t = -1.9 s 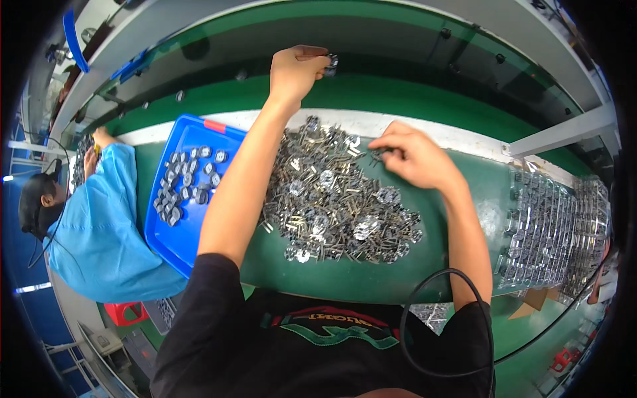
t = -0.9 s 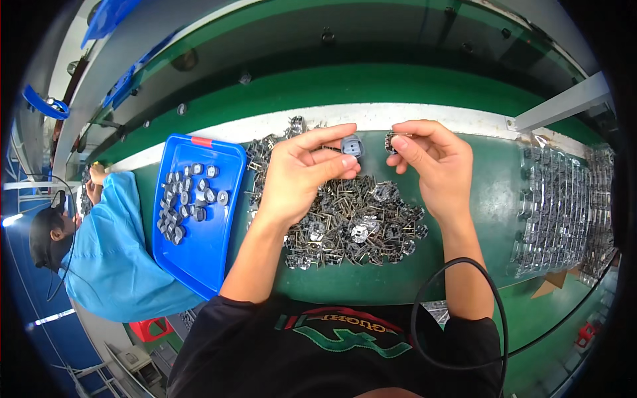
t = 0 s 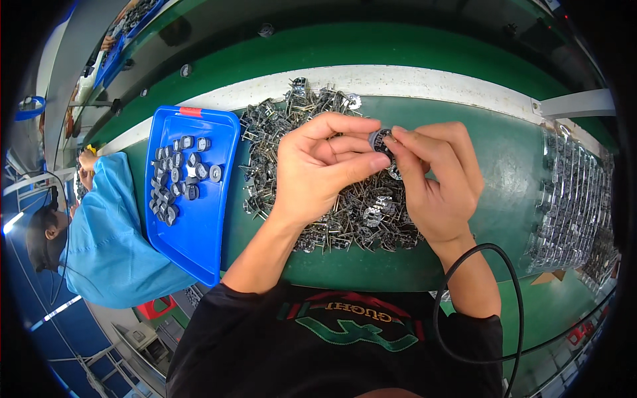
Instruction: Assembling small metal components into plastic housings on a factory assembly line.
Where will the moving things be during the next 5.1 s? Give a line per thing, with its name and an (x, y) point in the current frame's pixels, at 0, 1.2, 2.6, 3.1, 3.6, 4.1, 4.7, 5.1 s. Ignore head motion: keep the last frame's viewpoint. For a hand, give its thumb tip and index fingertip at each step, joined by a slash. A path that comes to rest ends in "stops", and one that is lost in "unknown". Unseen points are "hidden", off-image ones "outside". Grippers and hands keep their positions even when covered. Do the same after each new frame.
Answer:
grey plastic housing: (380, 141) (361, 17) outside stops
grey plastic housing: (266, 31) hidden (396, 151) (407, 161) (412, 126) outside (469, 5) (469, 5)
grey plastic housing: (185, 71) (185, 71) (185, 71) (185, 71) (185, 71) (256, 46) (325, 35) (403, 110)
metal pronged insert: (385, 140) (365, 18) hidden hidden hidden hidden hidden hidden
metal pronged insert: hidden hidden (405, 146) (399, 156) (402, 122) hidden hidden hidden
left hand: (379, 166)/(370, 123) (353, 15)/(349, 7) (389, 167)/(396, 123) (402, 177)/(401, 110) (394, 120)/(396, 96) outside (323, 25)/(325, 27) (372, 92)/(378, 92)
right hand: (391, 143)/(400, 134) (420, 138)/(401, 127) (412, 143)/(415, 129) (406, 150)/(411, 138) (417, 133)/(415, 117) (400, 180)/(401, 170) (418, 131)/(412, 114) (421, 131)/(423, 117)

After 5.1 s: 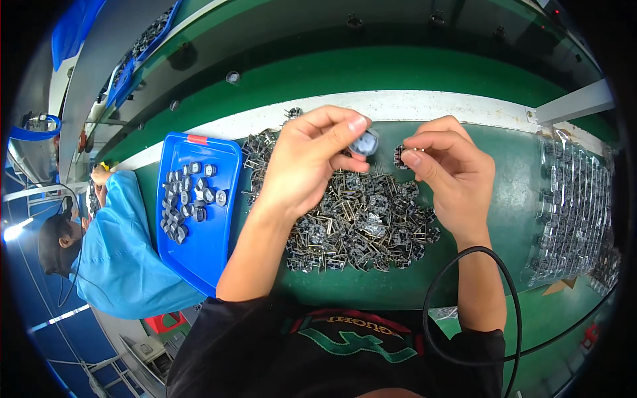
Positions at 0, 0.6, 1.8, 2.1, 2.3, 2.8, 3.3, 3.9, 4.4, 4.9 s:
grey plastic housing: (364, 143) (379, 172) (376, 89) (314, 32) (325, 30) stops
grey plastic housing: (233, 77) (233, 77) (233, 77) (233, 77) (233, 77) (331, 70) (373, 159) (374, 166) (382, 165) (389, 169)
metal pronged insert: (401, 156) (387, 169) (358, 79) hidden hidden hidden hidden hidden hidden hidden
metal pronged insert: hidden hidden hidden (382, 167) (393, 163) (397, 148) (393, 156) (384, 163) (390, 161) (392, 164)
left hand: (356, 121)/(364, 120) (386, 191)/(382, 147) (351, 76)/(351, 67) (308, 33)/(301, 31) (305, 35)/(295, 32) (332, 90)/(324, 61) (380, 178)/(371, 141) (385, 179)/(376, 149) (390, 178)/(382, 146) (395, 184)/(384, 150)
right hand: (405, 156)/(407, 141) (397, 165)/(401, 161) (392, 181)/(396, 175) (393, 175)/(391, 162) (400, 171)/(396, 159) (402, 161)/(395, 147) (396, 159)/(398, 144) (387, 164)/(390, 155) (397, 161)/(400, 154) (402, 162)/(403, 153)

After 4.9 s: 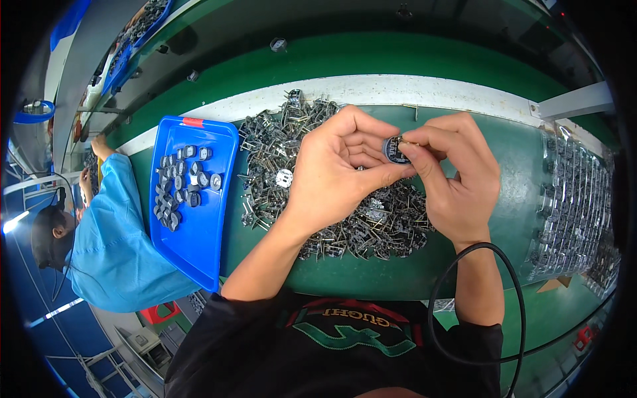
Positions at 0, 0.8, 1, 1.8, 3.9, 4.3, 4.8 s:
grey plastic housing: (396, 150) (406, 142) (408, 110) outside stops
grey plastic housing: (279, 45) (279, 45) (279, 45) (279, 45) (269, 20) (280, 18) (280, 18)
grey plastic housing: (193, 75) (193, 75) (193, 75) (193, 75) (193, 75) (299, 33) (371, 134)
metal pronged insert: (397, 147) (408, 141) (407, 109) hidden hidden hidden hidden
left hand: (399, 168)/(389, 132) (403, 144)/(405, 119) (395, 104)/(397, 84) (345, 27)/(327, 19) (272, 18)/(268, 19) (316, 43)/(292, 38) (362, 145)/(359, 104)
right hand: (407, 145)/(410, 136) (416, 140)/(406, 122) (424, 120)/(414, 101) (426, 118)/(428, 108) (417, 167)/(409, 145) (417, 159)/(407, 144) (406, 154)/(413, 143)

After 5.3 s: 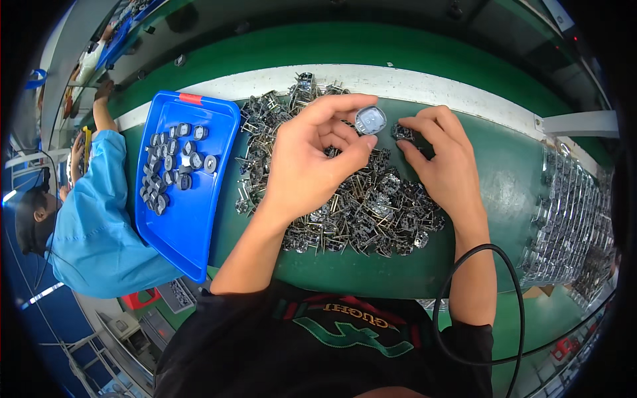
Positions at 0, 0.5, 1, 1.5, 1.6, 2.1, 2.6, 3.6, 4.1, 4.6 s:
grey plastic housing: (370, 120) (380, 132) (378, 129) (384, 151) (389, 157) (392, 158) outside outside hidden hidden
grey plastic housing: (242, 27) (242, 27) (242, 27) (242, 27) (242, 27) (242, 27) (242, 27) (417, 106) (405, 141) (420, 151)
metal pronged insert: (404, 134) (413, 135) (413, 140) (404, 153) (398, 161) hidden hidden hidden hidden hidden
metal pronged insert: hidden hidden hidden hidden hidden hidden (414, 155) (443, 128) (414, 149) (407, 151)
left hand: (369, 145)/(369, 103) (384, 157)/(389, 110) (379, 149)/(384, 109) (382, 177)/(398, 132) (384, 181)/(403, 135) (384, 164)/(397, 132) outside (405, 121)/(410, 82) (401, 166)/(390, 120) (405, 174)/(397, 128)
right hand: (406, 146)/(408, 123) (411, 143)/(412, 123) (406, 149)/(421, 129) (409, 153)/(415, 142) (404, 157)/(411, 147) (408, 158)/(401, 140) (422, 167)/(411, 149) (445, 123)/(454, 123) (422, 144)/(435, 144) (415, 148)/(429, 151)

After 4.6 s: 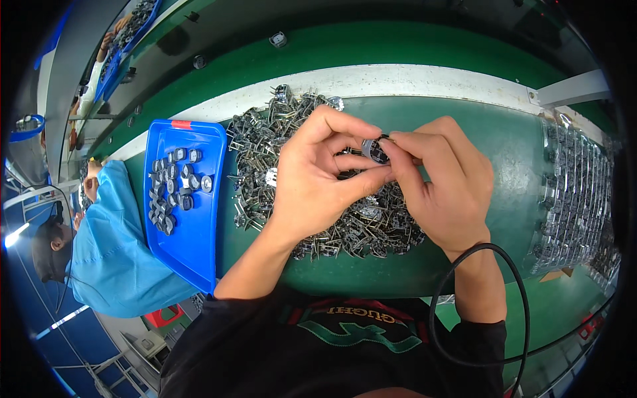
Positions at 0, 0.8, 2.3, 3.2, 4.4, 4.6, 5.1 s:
grey plastic housing: (375, 149) outside outside outside outside outside hidden
grey plastic housing: (278, 40) (278, 40) (376, 151) (313, 63) (309, 9) stops
grey plastic housing: (199, 62) (199, 62) (199, 62) (199, 62) (361, 52) (339, 118) (325, 143)
metal pronged insert: (381, 148) outside hidden hidden hidden hidden hidden
metal pronged insert: hidden (371, 148) (387, 143) (319, 61) hidden hidden hidden
left hand: (384, 172)/(367, 127) outside (378, 163)/(386, 124) (309, 65)/(308, 47) (351, 62)/(351, 42) (356, 133)/(347, 88) (358, 153)/(355, 109)
right hand: (390, 144)/(402, 145) (386, 153)/(383, 141) (393, 140)/(396, 129) (395, 141)/(379, 126) (399, 136)/(388, 122) (401, 141)/(390, 123) (399, 139)/(391, 117)

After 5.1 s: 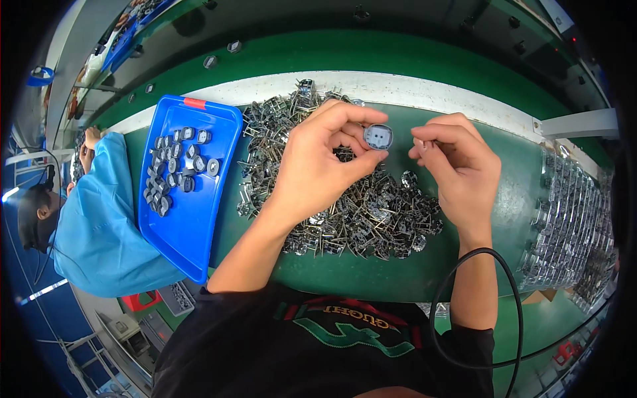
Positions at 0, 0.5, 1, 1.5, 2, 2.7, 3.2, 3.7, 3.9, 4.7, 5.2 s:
grey plastic housing: (377, 136) (387, 149) (385, 153) (360, 19) outside stops
grey plastic housing: (234, 46) (234, 46) (234, 46) (234, 46) (234, 46) (414, 108) (423, 143) (417, 147) (429, 142) (431, 143) (347, 5)
metal pronged insert: (425, 144) (403, 145) (396, 153) (354, 19) hidden hidden hidden hidden hidden hidden hidden
metal pronged insert: hidden hidden hidden hidden hidden (430, 132) (411, 141) (406, 144) (415, 139) (409, 137) hidden
left hand: (377, 156)/(381, 114) (388, 170)/(393, 132) (394, 172)/(402, 134) (347, 20)/(344, 11) (340, 1)/(330, 1) (395, 123)/(400, 85) (404, 158)/(418, 109) (402, 157)/(420, 117) (406, 158)/(413, 117) (403, 137)/(409, 112) (337, 2)/(328, 2)
right hand: (418, 148)/(415, 126) (408, 149)/(411, 135) (403, 153)/(402, 139) (421, 181)/(409, 170) (416, 165)/(422, 159) (432, 134)/(441, 125) (418, 141)/(422, 131) (414, 145)/(417, 137) (422, 139)/(427, 131) (423, 136)/(424, 117) (491, 190)/(494, 177)

